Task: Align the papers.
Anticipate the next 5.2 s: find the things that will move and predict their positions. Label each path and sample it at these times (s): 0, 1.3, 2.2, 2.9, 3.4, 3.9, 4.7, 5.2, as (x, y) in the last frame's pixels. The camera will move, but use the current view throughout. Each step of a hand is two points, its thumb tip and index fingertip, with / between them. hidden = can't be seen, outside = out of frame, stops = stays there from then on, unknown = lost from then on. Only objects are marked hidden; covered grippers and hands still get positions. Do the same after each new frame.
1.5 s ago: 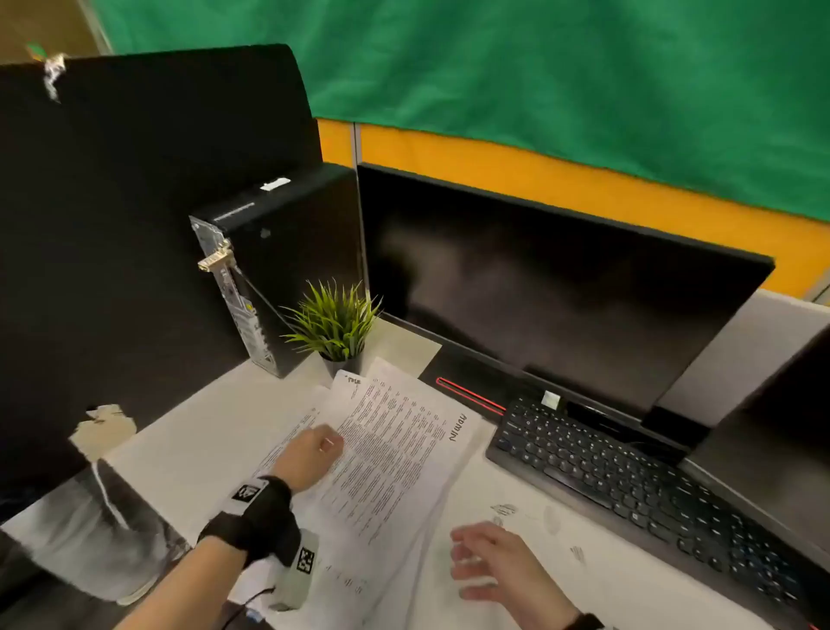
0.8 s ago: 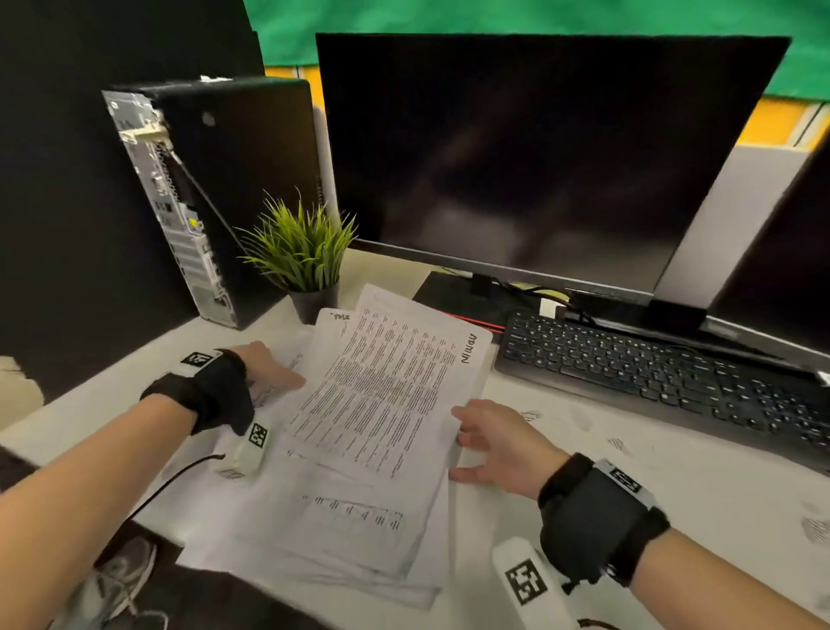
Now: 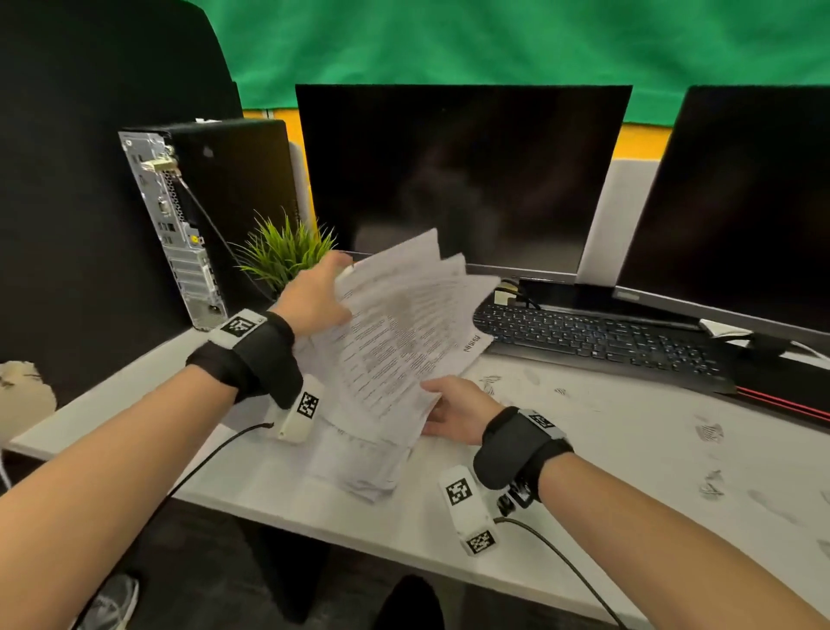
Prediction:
stack of printed papers: (396, 353) (628, 323) (681, 293) (631, 369) (629, 375) (629, 381) (693, 325) (664, 357)
left hand: (347, 318)/(350, 262) (557, 347)/(524, 303) (604, 254)/(598, 254) (546, 309)/(524, 282) (531, 268)/(531, 267) (641, 284)/(616, 265) (620, 267)/(603, 236) (562, 312)/(560, 296)
right hand: (422, 391)/(413, 387) (711, 337)/(716, 305) (793, 232)/(787, 246) (738, 358)/(769, 326) (705, 323)/(702, 295) (684, 322)/(676, 301) (767, 348)/(746, 323) (765, 349)/(750, 328)

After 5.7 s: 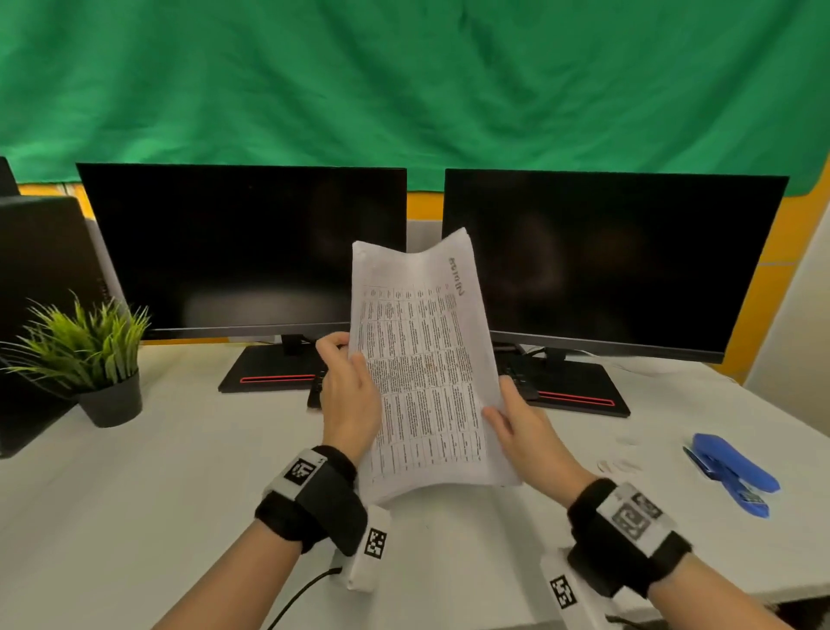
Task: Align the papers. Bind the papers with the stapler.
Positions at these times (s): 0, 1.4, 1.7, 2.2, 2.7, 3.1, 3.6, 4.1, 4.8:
stack of printed papers: (425, 370) (450, 381) (447, 383) (452, 342) (487, 470) (490, 470) (491, 473) (494, 471) (498, 478)
blue stapler: (733, 470) (733, 470) (733, 470) (733, 470) (733, 470) (733, 470) (668, 408) (492, 331) (449, 333)
left hand: (357, 348)/(353, 339) (374, 277)/(379, 290) (393, 291)/(378, 289) (376, 303)/(381, 298) (419, 378)/(419, 382) (418, 386)/(422, 391) (422, 382)/(428, 381) (429, 370)/(438, 376) (431, 359)/(425, 366)
right hand: (480, 404)/(475, 383) (506, 317)/(516, 293) (508, 326)/(512, 308) (513, 334)/(509, 304) (535, 441)/(523, 419) (633, 444)/(635, 420) (666, 420)/(679, 422) (468, 338)/(482, 330) (424, 294)/(442, 315)

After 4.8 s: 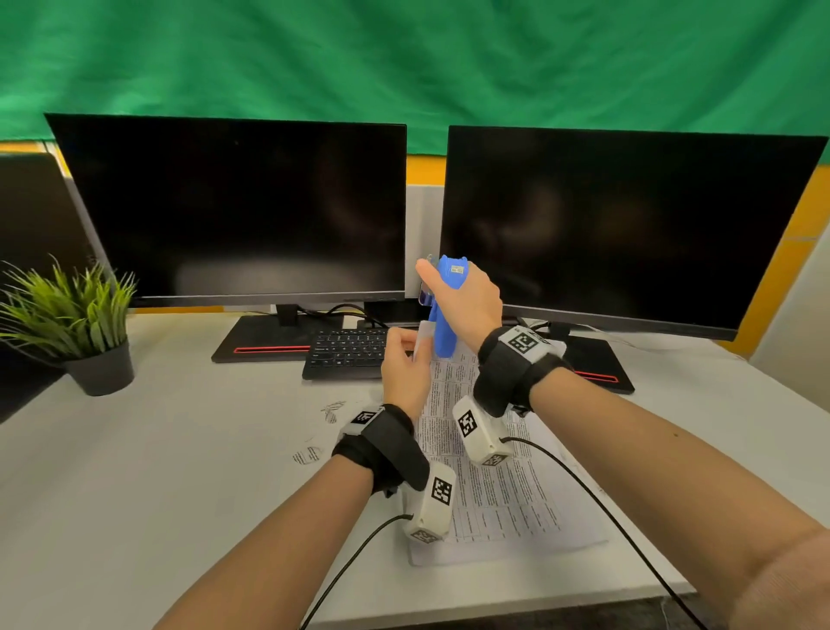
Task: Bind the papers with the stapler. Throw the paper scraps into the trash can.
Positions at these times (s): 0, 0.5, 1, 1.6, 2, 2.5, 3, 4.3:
stack of printed papers: (495, 455) (491, 452) (493, 459) (491, 461) (490, 462) (425, 413) (179, 450) (115, 487)
blue stapler: (446, 301) (432, 295) (420, 297) (410, 299) (406, 299) (492, 311) (248, 455) (199, 432)
left hand: (428, 331)/(422, 338) (433, 329)/(421, 334) (423, 355)/(415, 360) (436, 349)/(425, 333) (443, 363)/(418, 343) (371, 371)/(374, 354) (170, 402)/(156, 404) (40, 470)/(22, 454)
right hand: (423, 262)/(442, 285) (416, 252)/(423, 278) (405, 255)/(416, 276) (391, 261)/(403, 290) (385, 258)/(399, 293) (488, 254)/(482, 276) (250, 412)/(264, 427) (238, 405)/(251, 416)

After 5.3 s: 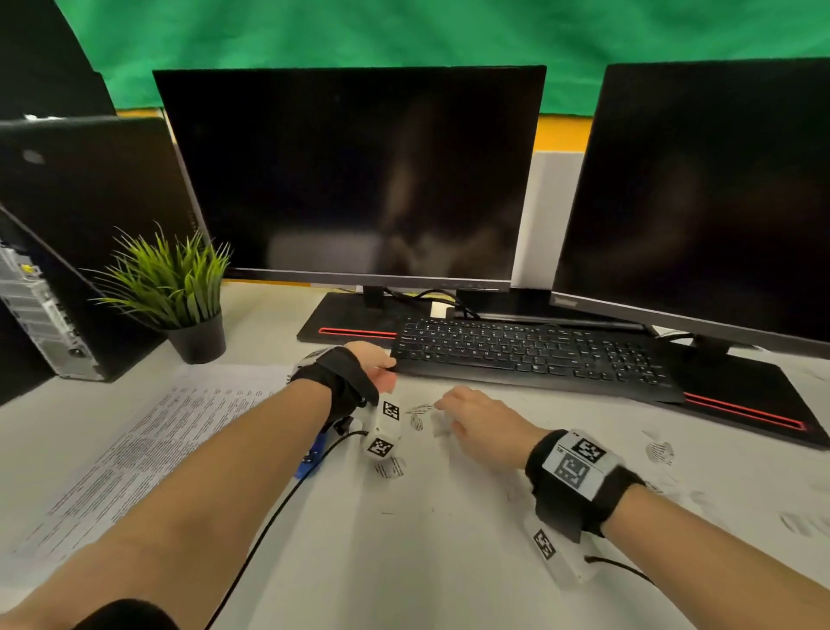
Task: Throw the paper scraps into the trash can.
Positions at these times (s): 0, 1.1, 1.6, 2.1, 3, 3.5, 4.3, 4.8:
bunch of paper scraps: (659, 452) (473, 453) (473, 450) (477, 452) (484, 456) (484, 456) (484, 456) (575, 501)
left hand: (391, 362)/(394, 361) (385, 340)/(384, 344) (387, 345)/(387, 348) (387, 346)/(385, 347) (388, 361)/(386, 356) (390, 374)/(384, 376) (415, 473)/(376, 435) (596, 544)/(540, 480)
right hand: (458, 424)/(435, 410) (474, 436)/(473, 430) (473, 426)/(477, 410) (463, 453)/(466, 443) (521, 421)/(537, 406) (592, 444)/(602, 420) (570, 539)/(578, 486) (821, 504)/outside

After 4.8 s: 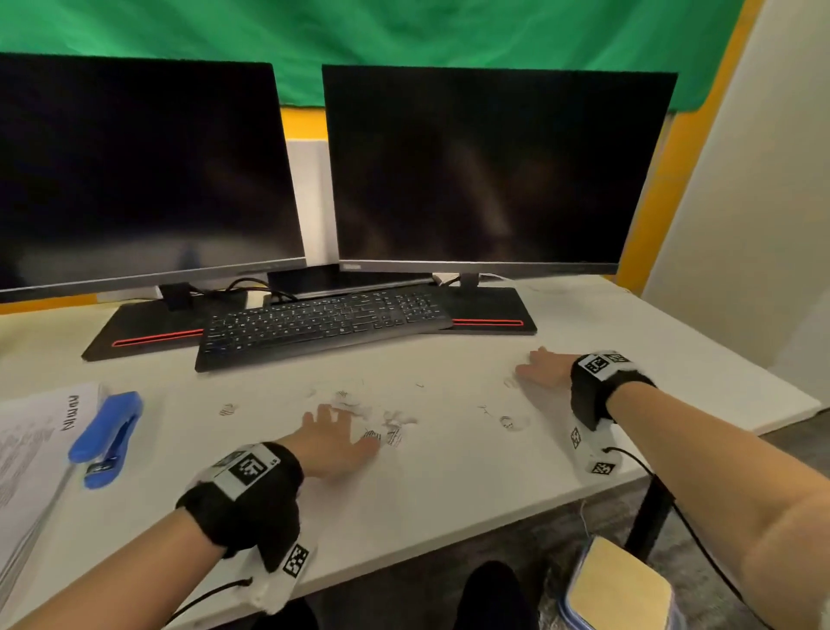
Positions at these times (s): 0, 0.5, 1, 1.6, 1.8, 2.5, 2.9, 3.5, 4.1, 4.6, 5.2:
bunch of paper scraps: (376, 418) (373, 418) (369, 420) (339, 422) (325, 417) (362, 403) (360, 405) (370, 401) (368, 401) (386, 366) (439, 361)
small bunch of paper scraps: hidden hidden hidden hidden hidden hidden hidden hidden (348, 399) (344, 398) (379, 366)
left hand: (379, 437)/(345, 411) (285, 405)/(295, 384) (230, 509)/(235, 484) (295, 482)/(252, 446) (291, 450)/(287, 434) (358, 417)/(329, 393) (277, 427)/(276, 420) (357, 430)/(358, 361) (342, 394)/(349, 381) (347, 407)/(343, 392) (374, 368)/(372, 368)
right hand: (518, 364)/(533, 355) (539, 374)/(518, 368) (380, 448)/(390, 422) (355, 432)/(369, 445) (338, 477)/(324, 443) (437, 433)/(471, 417) (394, 410)/(400, 408) (383, 438)/(401, 371) (365, 394)/(364, 390) (385, 378)/(387, 369) (438, 370)/(439, 367)

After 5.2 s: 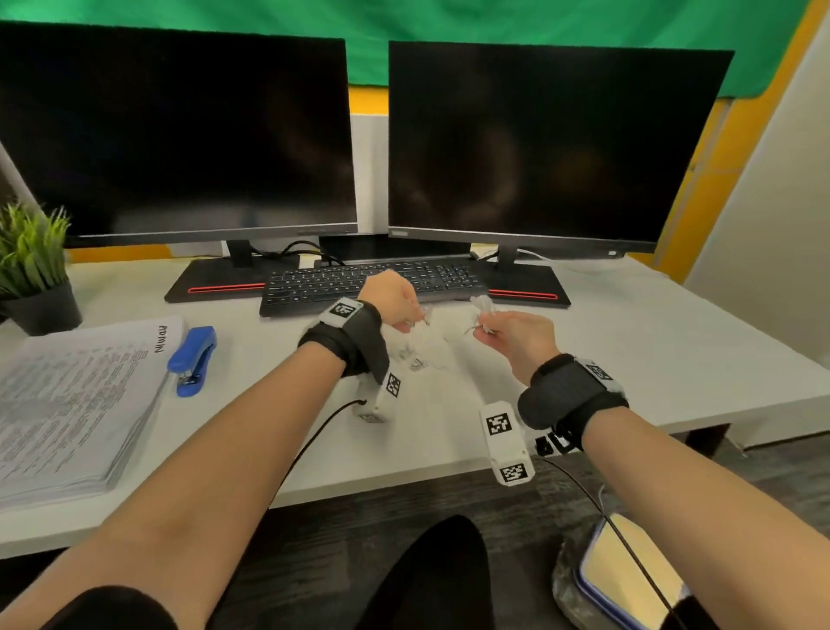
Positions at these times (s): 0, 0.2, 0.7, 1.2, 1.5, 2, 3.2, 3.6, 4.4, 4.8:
bunch of paper scraps: (481, 312) (547, 300) (800, 433) (678, 539) (641, 574) hidden hidden hidden hidden hidden
small bunch of paper scraps: (425, 316) (497, 305) (757, 476) (651, 533) (629, 566) hidden hidden hidden hidden hidden
loose paper scraps: (411, 357) (411, 357) (411, 357) (411, 357) (411, 357) (411, 357) (411, 357) (411, 357) (392, 361) (383, 361)
yellow trash can swing lid: (629, 572) (629, 572) (629, 572) (629, 572) (629, 572) (640, 564) (627, 533) stops
left hand: (420, 316)/(419, 317) (495, 305)/(491, 304) (755, 474)/(742, 470) (657, 534)/(647, 534) (621, 553)/(618, 557) (613, 566)/(612, 566) (474, 323)/(477, 327) (333, 359)/(334, 349) (380, 348)/(385, 343) (341, 376)/(328, 382)
right hand: (479, 320)/(481, 316) (550, 308)/(548, 304) (808, 439)/(790, 445) (677, 543)/(681, 545) (643, 573)/(640, 581) (650, 592)/(642, 597) (543, 326)/(519, 321) (427, 364)/(434, 366) (417, 367)/(404, 362) (412, 378)/(396, 381)

